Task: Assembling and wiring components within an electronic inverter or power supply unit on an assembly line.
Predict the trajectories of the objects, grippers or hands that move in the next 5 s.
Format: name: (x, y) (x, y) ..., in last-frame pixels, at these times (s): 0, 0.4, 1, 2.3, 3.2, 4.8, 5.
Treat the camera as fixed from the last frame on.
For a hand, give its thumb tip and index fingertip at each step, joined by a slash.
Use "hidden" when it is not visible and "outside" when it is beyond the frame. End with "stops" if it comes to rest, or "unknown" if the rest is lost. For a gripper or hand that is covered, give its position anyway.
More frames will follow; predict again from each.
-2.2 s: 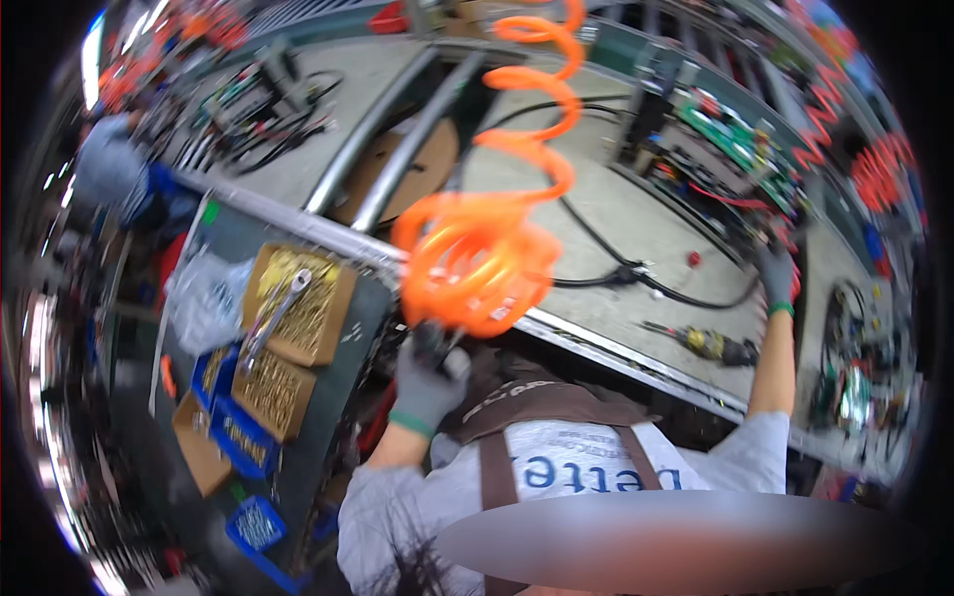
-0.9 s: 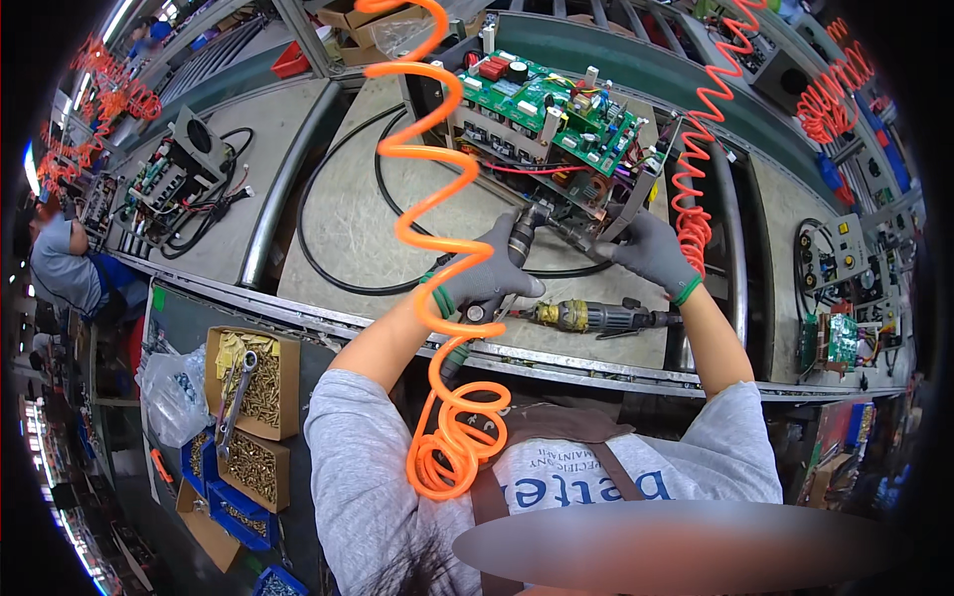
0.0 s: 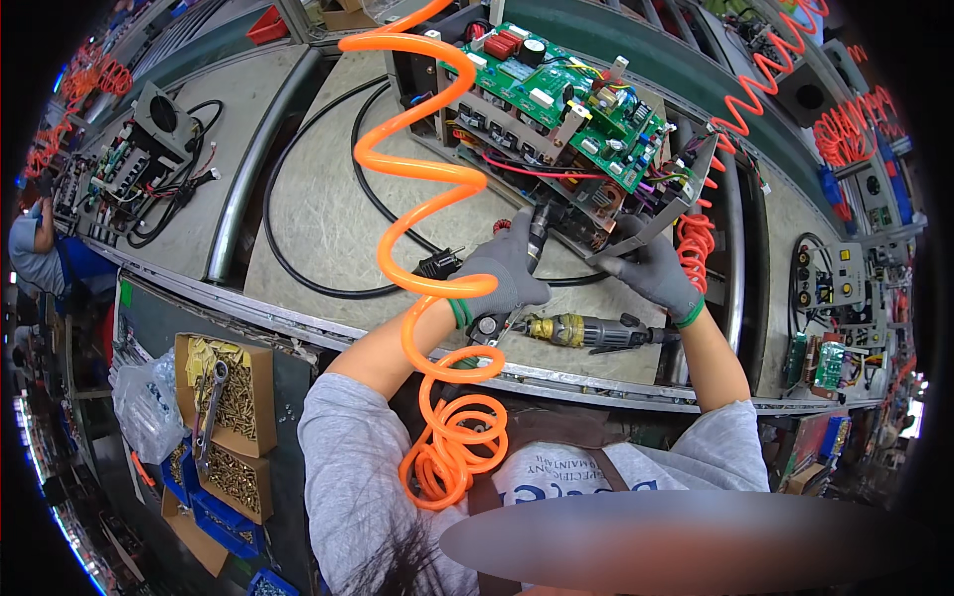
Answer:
black pneumatic angle wrench with orange coiled hose: (517, 271) (520, 284) (529, 280) (533, 280) (531, 280) (404, 245) (404, 245)
left hand: (538, 293)/(519, 213) (531, 298)/(514, 217) (540, 292)/(523, 218) (541, 284)/(534, 212) (555, 298)/(528, 217) (496, 253)/(500, 221) (578, 242)/(580, 231)

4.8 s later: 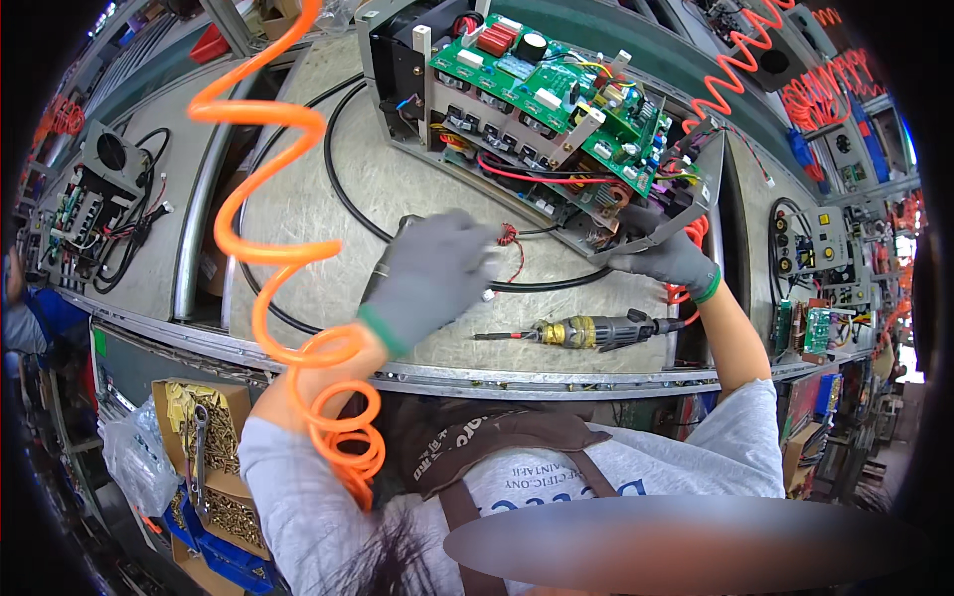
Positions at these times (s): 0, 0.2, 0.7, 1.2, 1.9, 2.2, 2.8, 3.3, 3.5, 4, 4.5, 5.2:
left hand: (492, 263)/(491, 228) (573, 241)/(572, 228) (585, 240)/(579, 241) (581, 247)/(575, 246) (595, 232)/(581, 246) (593, 240)/(570, 254) (586, 251)/(576, 250) (569, 254)/(573, 250) (562, 253)/(577, 249) (563, 252)/(573, 241) (567, 248)/(588, 228) (589, 229)/(571, 250)
right hand: (616, 267)/(609, 210) (613, 266)/(606, 209) (611, 268)/(604, 237) (609, 267)/(603, 228) (610, 266)/(605, 211) (609, 263)/(602, 209) (609, 271)/(603, 209) (604, 269)/(606, 208) (603, 270)/(602, 213) (601, 271)/(599, 215) stops

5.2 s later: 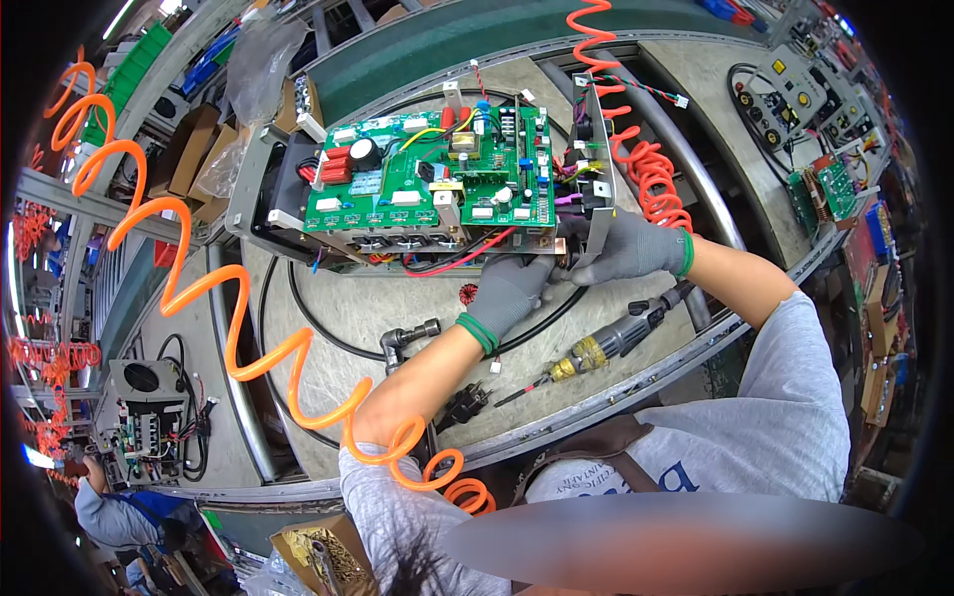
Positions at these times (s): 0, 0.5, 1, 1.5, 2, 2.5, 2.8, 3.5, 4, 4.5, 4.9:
left hand: (553, 250)/(550, 275) (560, 268)/(548, 272) (540, 283)/(544, 276) (553, 265)/(545, 275) (554, 272)/(547, 277) (550, 282)/(549, 277) (554, 263)/(549, 271) (544, 282)/(545, 276) (546, 280)/(547, 276) (566, 256)/(572, 255) (558, 268)/(564, 260)

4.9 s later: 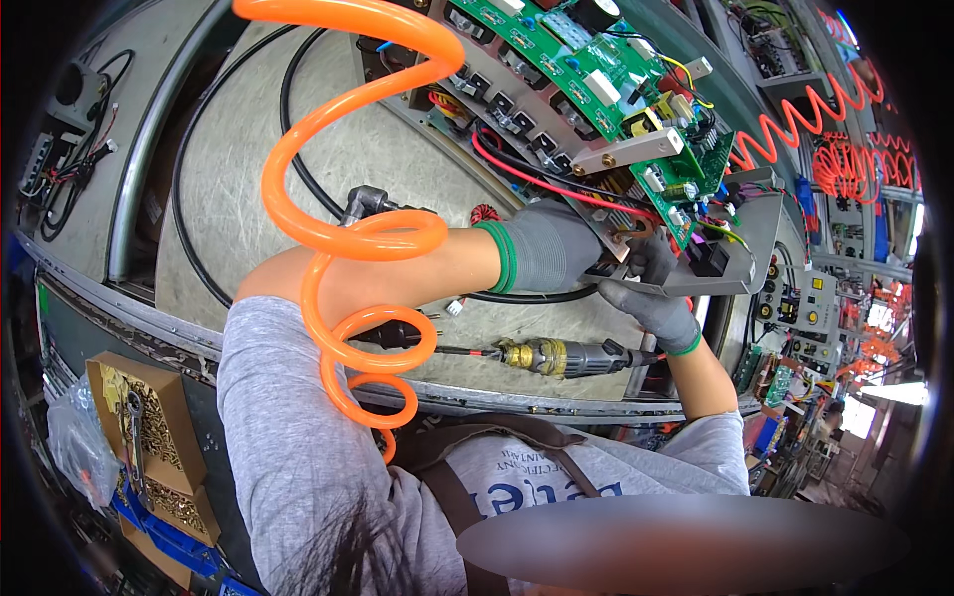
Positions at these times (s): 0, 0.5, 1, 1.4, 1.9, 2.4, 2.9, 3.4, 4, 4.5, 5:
open inverter chassis with green circuit board: (578, 116) (578, 116) (578, 116) (578, 116) (578, 116) (578, 116) (578, 116) (578, 116) (566, 82) (616, 142) (619, 113)
left hand: (579, 262)/(584, 258) (595, 254)/(584, 262) (569, 259)/(568, 254) (568, 267)/(567, 250) (132, 459)/(110, 428) (142, 453)/(128, 441) (141, 439)/(127, 422) (562, 341)/(561, 291) (573, 267)/(569, 234) (546, 288)/(578, 223) (548, 306)/(600, 239)
right hand: (608, 289)/(611, 241) (604, 289)/(610, 234) (604, 287)/(611, 237) (605, 288)/(611, 232) (620, 243)/(629, 197) (612, 233)/(614, 189) (600, 266)/(611, 207) (604, 271)/(601, 220) (622, 231)/(603, 233) (655, 241)/(629, 255) (632, 216)/(589, 197)

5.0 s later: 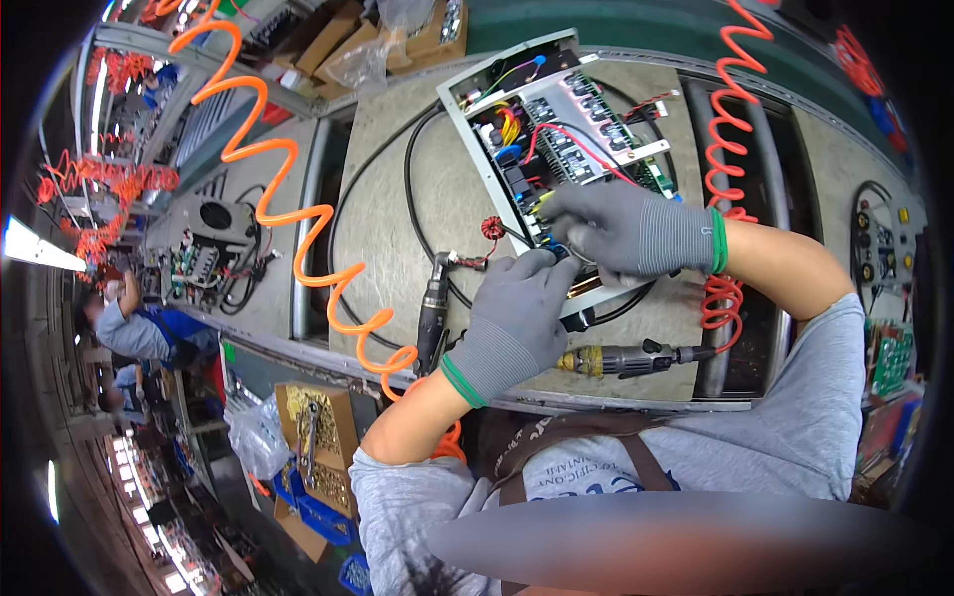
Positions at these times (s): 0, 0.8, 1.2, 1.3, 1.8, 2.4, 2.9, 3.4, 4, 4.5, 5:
left hand: (552, 316)/(572, 260) (535, 290)/(515, 263) (534, 291)/(516, 262) (534, 291)/(516, 262) (536, 288)/(517, 261) (539, 285)/(521, 258) (541, 287)/(521, 259) (542, 286)/(523, 257) (543, 284)/(523, 257) (545, 284)/(521, 256) (492, 421)/(487, 422)
right hand: (581, 237)/(560, 232) (569, 287)/(577, 293) (570, 293)/(586, 295) (568, 292)/(589, 296) (572, 299)/(589, 297) (575, 295)/(595, 291) (599, 294)/(596, 290) (599, 292)/(612, 291) (599, 291)/(614, 289) (583, 294)/(608, 289) (565, 216)/(579, 226)

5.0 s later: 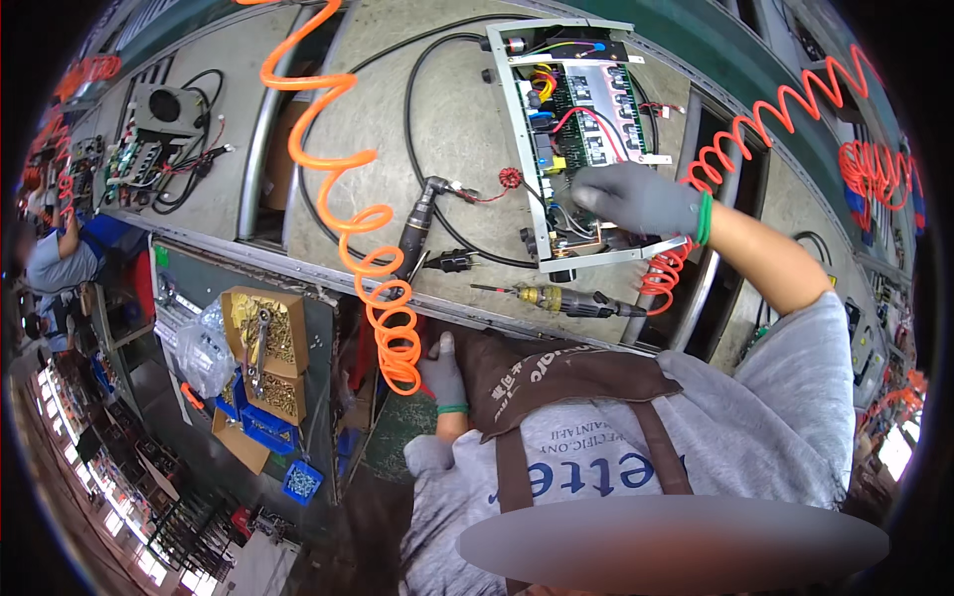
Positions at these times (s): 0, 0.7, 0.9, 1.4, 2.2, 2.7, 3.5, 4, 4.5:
black pneumatic angle wrench with orange coiled hose: (414, 234) (380, 213) (437, 230) (602, 126) (558, 180) (557, 188) (523, 232) (529, 193) (533, 202)
left hand: (445, 335)/(436, 334) (311, 234)/(307, 219) (467, 177)/(428, 134) (520, 248)/(494, 227) (532, 239)/(520, 217) (540, 242)/(530, 221) (545, 247)/(530, 229) (537, 244)/(526, 225) (540, 247)/(530, 233)
right hand: (582, 197)/(584, 203) (448, 258)/(439, 223) (443, 267)/(433, 224) (570, 165)/(577, 136) (534, 212)/(530, 171) (534, 217)/(528, 173) (519, 264)/(501, 216) (518, 230)/(509, 187) (525, 242)/(507, 192)

